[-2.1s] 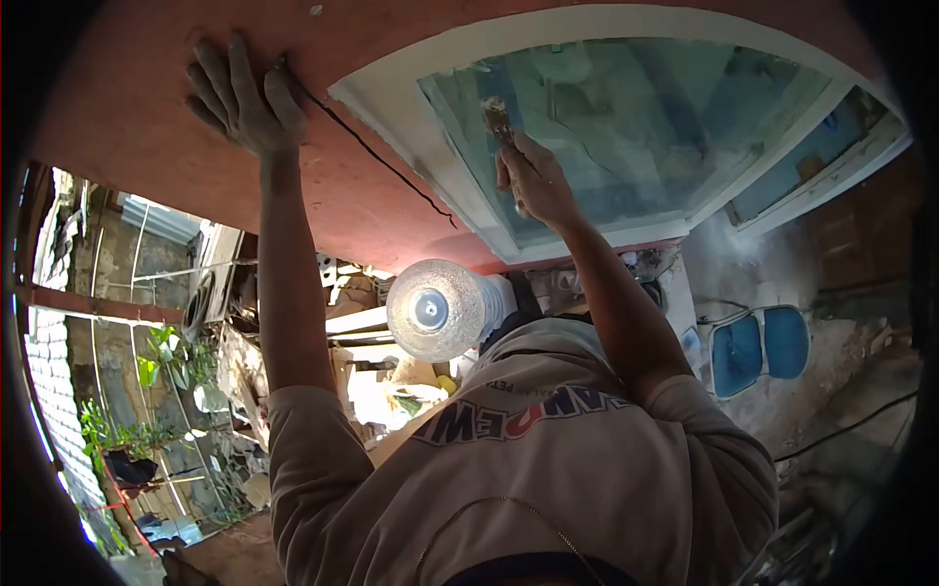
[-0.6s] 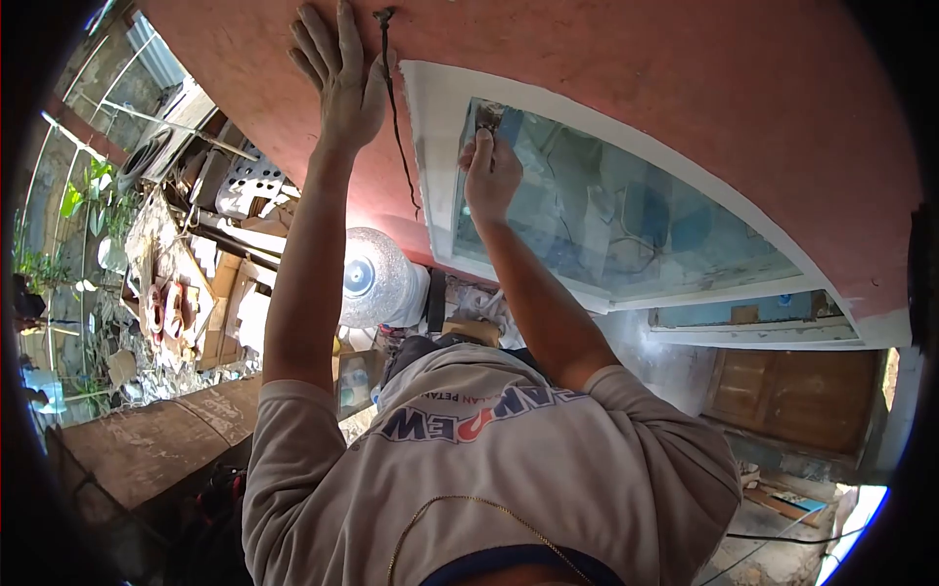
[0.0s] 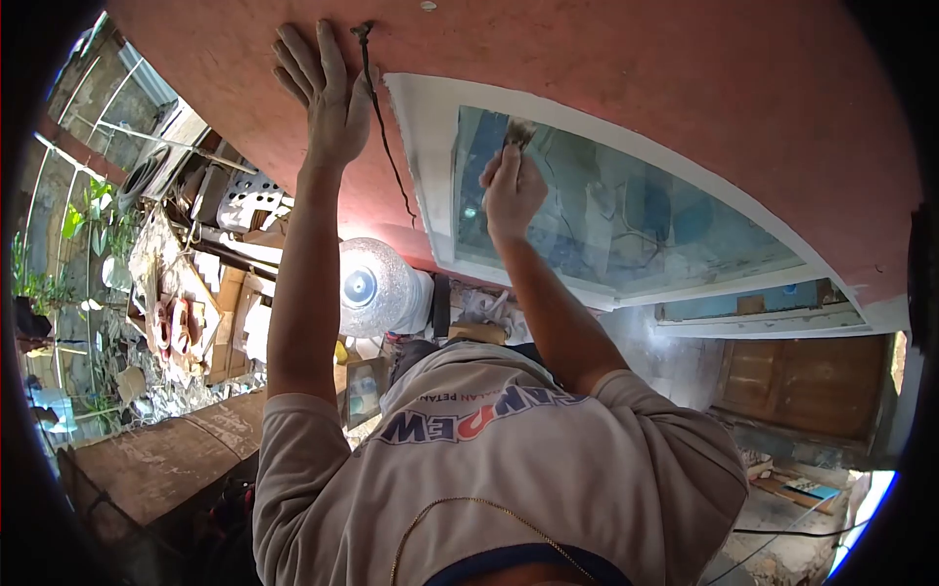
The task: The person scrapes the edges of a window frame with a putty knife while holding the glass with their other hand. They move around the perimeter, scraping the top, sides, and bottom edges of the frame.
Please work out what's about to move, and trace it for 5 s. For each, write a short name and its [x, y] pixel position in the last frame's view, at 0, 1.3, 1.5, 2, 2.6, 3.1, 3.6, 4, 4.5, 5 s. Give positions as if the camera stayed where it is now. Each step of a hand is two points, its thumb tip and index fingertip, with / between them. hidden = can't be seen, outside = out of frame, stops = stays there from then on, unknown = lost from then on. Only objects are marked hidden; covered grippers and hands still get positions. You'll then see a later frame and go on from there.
putty knife with wooden handle: [515, 148] [514, 170] [488, 196] [656, 202] [655, 218] [672, 232] [657, 252] [680, 247] [724, 257] [741, 271]
right hand: [509, 157]/[491, 175] [509, 180]/[497, 193] [488, 191]/[481, 207] [649, 211]/[626, 228] [655, 219]/[635, 239] [668, 236]/[645, 249] [670, 246]/[649, 258] [690, 245]/[667, 252] [728, 256]/[710, 258] [760, 270]/[742, 271]

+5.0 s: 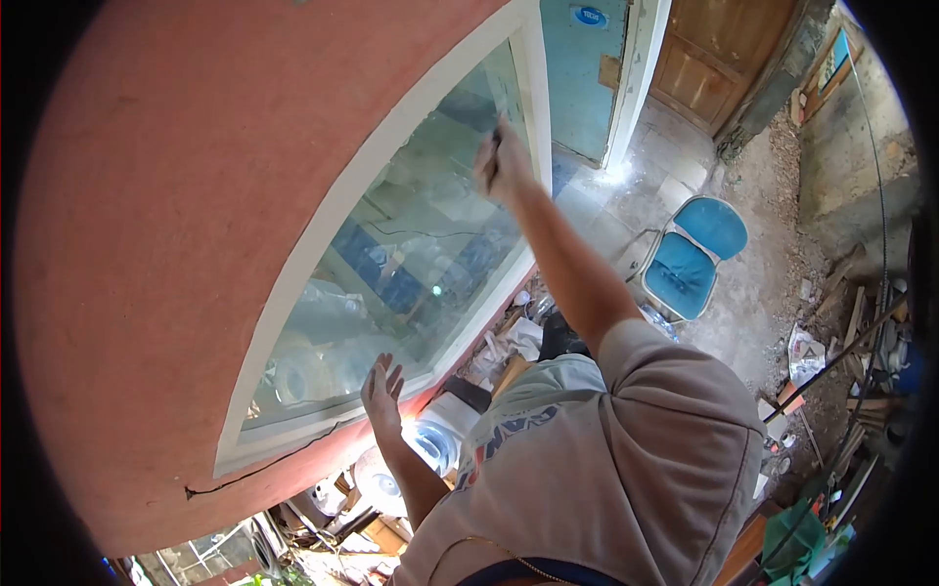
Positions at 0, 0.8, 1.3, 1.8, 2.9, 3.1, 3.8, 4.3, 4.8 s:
putty knife with wooden handle: [496, 144] [479, 208] [449, 298] [457, 365] [476, 295] [484, 294] [501, 282] [489, 308] [467, 283]
left hand: [375, 366]/[382, 356] [382, 364]/[387, 354] [431, 337]/[441, 325] [448, 377]/[468, 383] [476, 313]/[492, 319] [491, 316]/[509, 317] [521, 296]/[500, 288] [499, 303]/[477, 300] [474, 284]/[455, 276]
right hand: [506, 110]/[495, 144] [486, 173]/[480, 199] [447, 282]/[445, 312] [541, 316]/[534, 323] [581, 37]/[570, 46] [504, 1]/[493, 8] [484, 2]/[467, 8] outside [500, 6]/[467, 8]

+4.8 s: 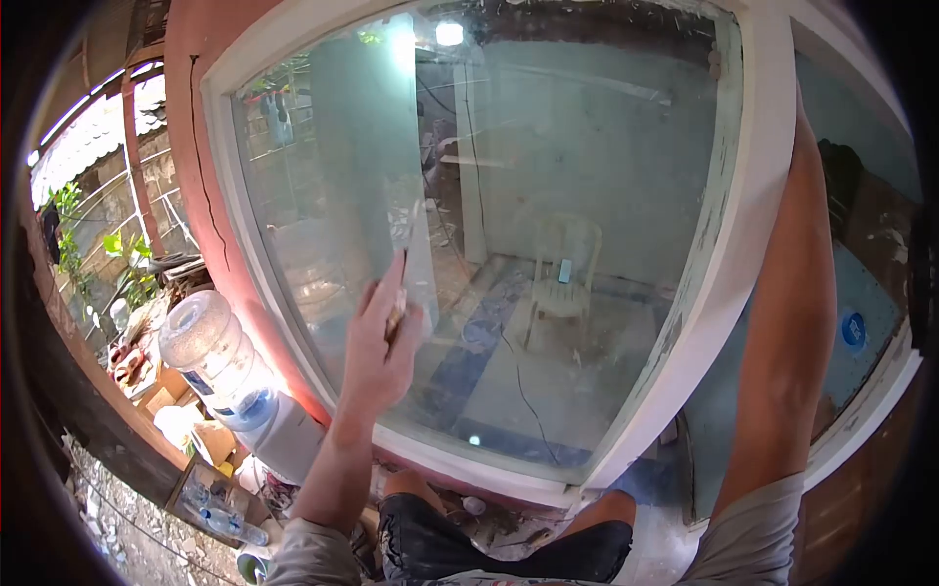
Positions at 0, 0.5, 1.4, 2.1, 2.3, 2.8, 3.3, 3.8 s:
putty knife with wooden handle: [399, 286] [387, 61] [370, 22] [317, 24] [342, 36] [338, 40] [354, 73] [355, 47]
left hand: [406, 309]/[400, 251] [372, 110]/[394, 59] [352, 55]/[380, 15] [331, 6]/[347, 2] [370, 18]/[370, 15] [357, 27]/[361, 18] [371, 47]/[372, 40] [375, 35]/[375, 25]
right hand: [748, 37]/[718, 34] [750, 44]/[719, 42] [748, 47]/[722, 45] [747, 47]/[721, 45] [748, 46]/[724, 43] [748, 47]/[721, 44] [752, 108]/[710, 92] [749, 104]/[709, 94]

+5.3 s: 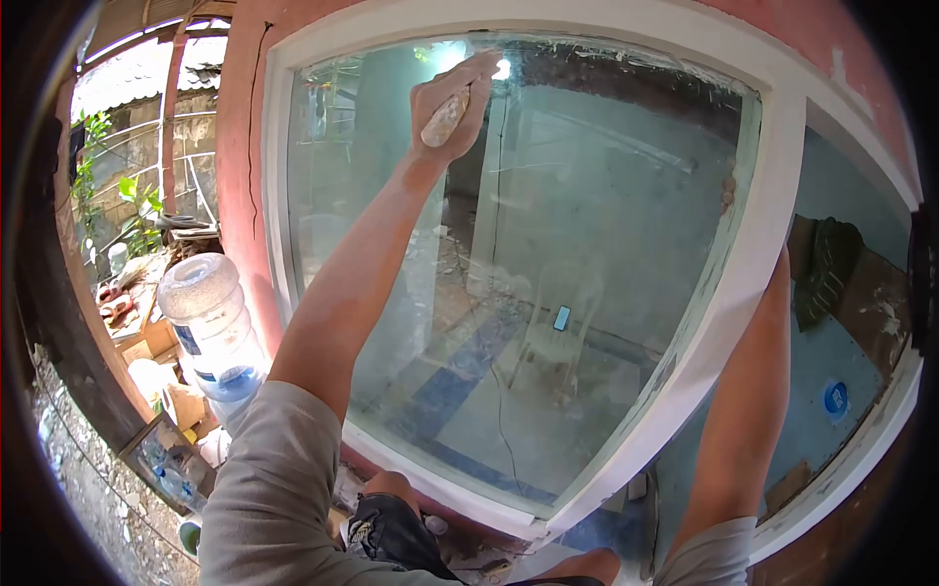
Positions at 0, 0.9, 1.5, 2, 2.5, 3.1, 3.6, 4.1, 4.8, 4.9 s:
putty knife with wooden handle: [461, 95] [448, 81] [430, 57] [415, 38] [438, 58] [467, 96] [448, 88] [439, 63] [431, 68] [419, 77]
left hand: [486, 73]/[496, 60] [469, 56]/[474, 43] unknown

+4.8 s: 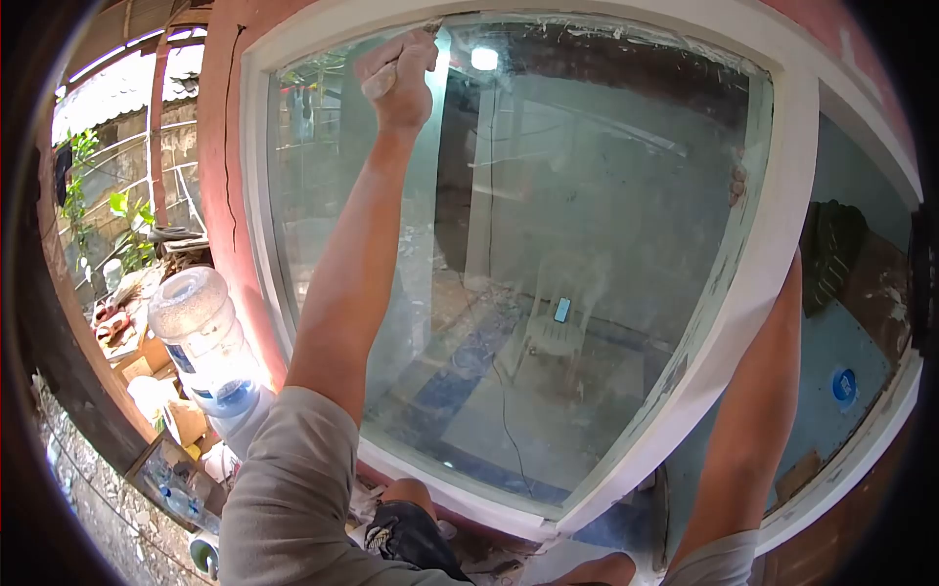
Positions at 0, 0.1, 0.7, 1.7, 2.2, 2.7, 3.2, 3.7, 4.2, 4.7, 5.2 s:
putty knife with wooden handle: [406, 57] [393, 68] [385, 50] [400, 50] [413, 56] [420, 44] [446, 57] [442, 39] [438, 45] [431, 31] [425, 24]
left hand: [414, 54]/[415, 71] [408, 60]/[409, 78] [398, 43]/[399, 64] [414, 42]/[415, 62] [429, 49]/[427, 70] [448, 37]/[444, 61] [468, 43]/[461, 63] [466, 30]/[459, 53] [462, 35]/[456, 58] [452, 21]/[434, 53] [441, 16]/[432, 45]

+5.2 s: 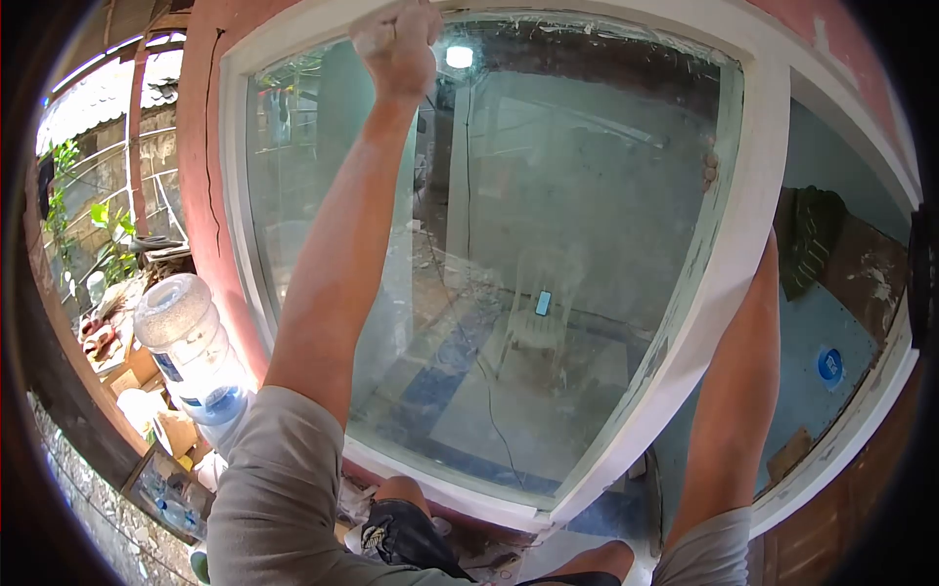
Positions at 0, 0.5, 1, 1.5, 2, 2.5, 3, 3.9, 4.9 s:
putty knife with wooden handle: [401, 25] [419, 91] [435, 111] [436, 87] [423, 38] [441, 67] [449, 51] [431, 21] [408, 30]
left hand: [417, 16]/[408, 45] [426, 79]/[421, 105] [452, 97]/[442, 114] [455, 76]/[440, 95] [448, 33]/[440, 55] [459, 59]/[450, 76] [473, 48]/[460, 67] [447, 22]/[429, 46] [429, 15]/[410, 44]

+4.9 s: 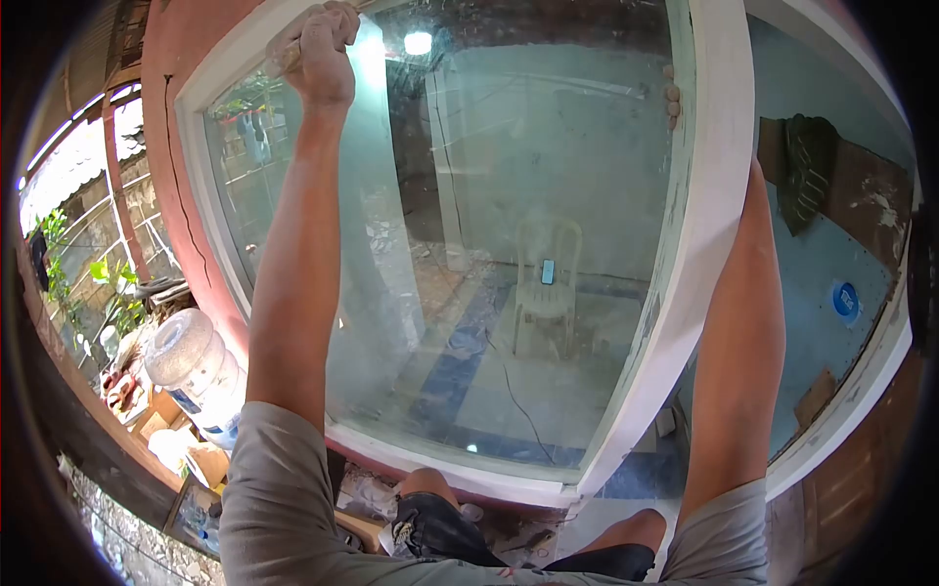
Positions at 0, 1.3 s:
putty knife with wooden handle: [312, 38] [357, 18]
left hand: [329, 17]/[319, 50] [377, 6]/[371, 38]

